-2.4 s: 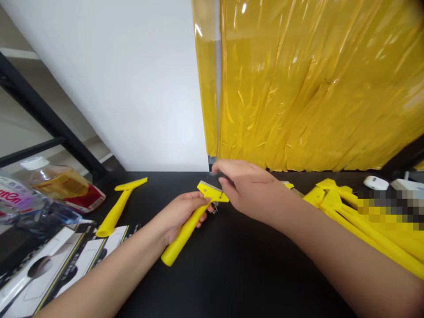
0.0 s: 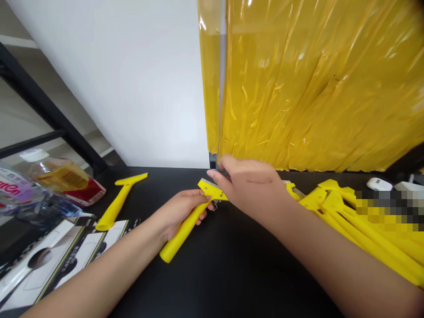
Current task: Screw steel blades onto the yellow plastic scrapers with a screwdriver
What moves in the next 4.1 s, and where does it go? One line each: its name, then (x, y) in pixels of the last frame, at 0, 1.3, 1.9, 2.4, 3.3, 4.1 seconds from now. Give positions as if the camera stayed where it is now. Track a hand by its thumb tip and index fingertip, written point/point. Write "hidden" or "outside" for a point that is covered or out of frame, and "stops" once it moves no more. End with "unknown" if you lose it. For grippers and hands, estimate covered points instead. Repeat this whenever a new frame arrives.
small screwdriver: (222, 175) (222, 178) (217, 185) (215, 188) (218, 179) (217, 182)
yellow clamp plate with steel blade: (212, 188) (220, 194) (220, 202) (221, 206) stops
left hand: (214, 197)/(212, 205) (218, 202)/(214, 209) (218, 209)/(215, 216) (216, 211)/(215, 220) stops
right hand: (219, 171)/(222, 171) (222, 163)/(223, 169) (222, 189)/(210, 191) (216, 180)/(215, 181) (217, 183)/(214, 179) (214, 185)/(213, 182)

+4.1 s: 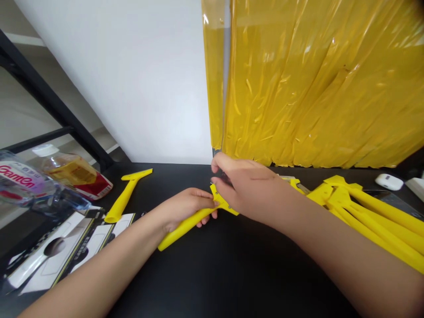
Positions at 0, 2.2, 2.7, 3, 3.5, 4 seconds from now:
yellow plastic scraper: (193, 220) (191, 211) (197, 205) (200, 203) (198, 193) (200, 193)
small screwdriver: (221, 176) hidden hidden (265, 231) (269, 206) (272, 187)
yellow clamp plate with steel blade: (223, 201) (221, 184) (232, 203) (230, 198) (245, 195) (261, 194)
left hand: (219, 205)/(218, 216) (215, 193)/(212, 203) (217, 206)/(224, 192) (215, 204)/(225, 198) (209, 196)/(212, 191) (208, 193)/(213, 185)

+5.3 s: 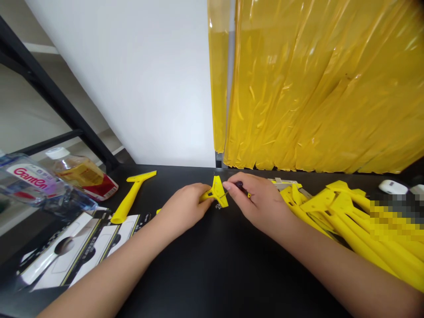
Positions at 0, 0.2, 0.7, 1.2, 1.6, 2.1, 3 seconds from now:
yellow plastic scraper: (204, 196) (204, 196) (205, 197) (203, 196) (240, 245) (302, 258) (315, 263)
yellow plastic scraper: (130, 196) (130, 196) (130, 196) (130, 196) (130, 196) (130, 196) (202, 241)
small screwdriver: (240, 187) (236, 189) (238, 183) (240, 178) hidden hidden (263, 181)
left hand: (212, 198)/(213, 199) (212, 198)/(213, 199) (214, 199)/(216, 197) (215, 197)/(217, 193) (237, 208)/(245, 206) (181, 196)/(175, 184) (221, 199)/(221, 212)
right hand: (225, 185)/(227, 192) (224, 190)/(225, 195) (229, 183)/(227, 184) (236, 175)/(234, 178) (251, 256)/(264, 260) (303, 264)/(325, 280) (269, 179)/(266, 185)

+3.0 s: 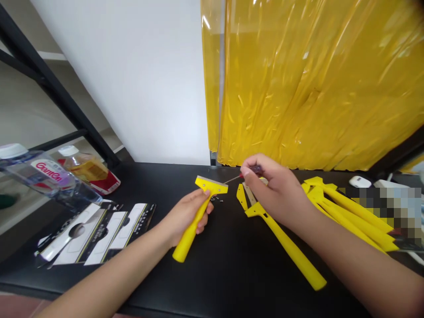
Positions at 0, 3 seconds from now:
small screwdriver: (244, 173) (367, 148)
right hand: (247, 171)/(246, 177) (328, 149)/(319, 155)

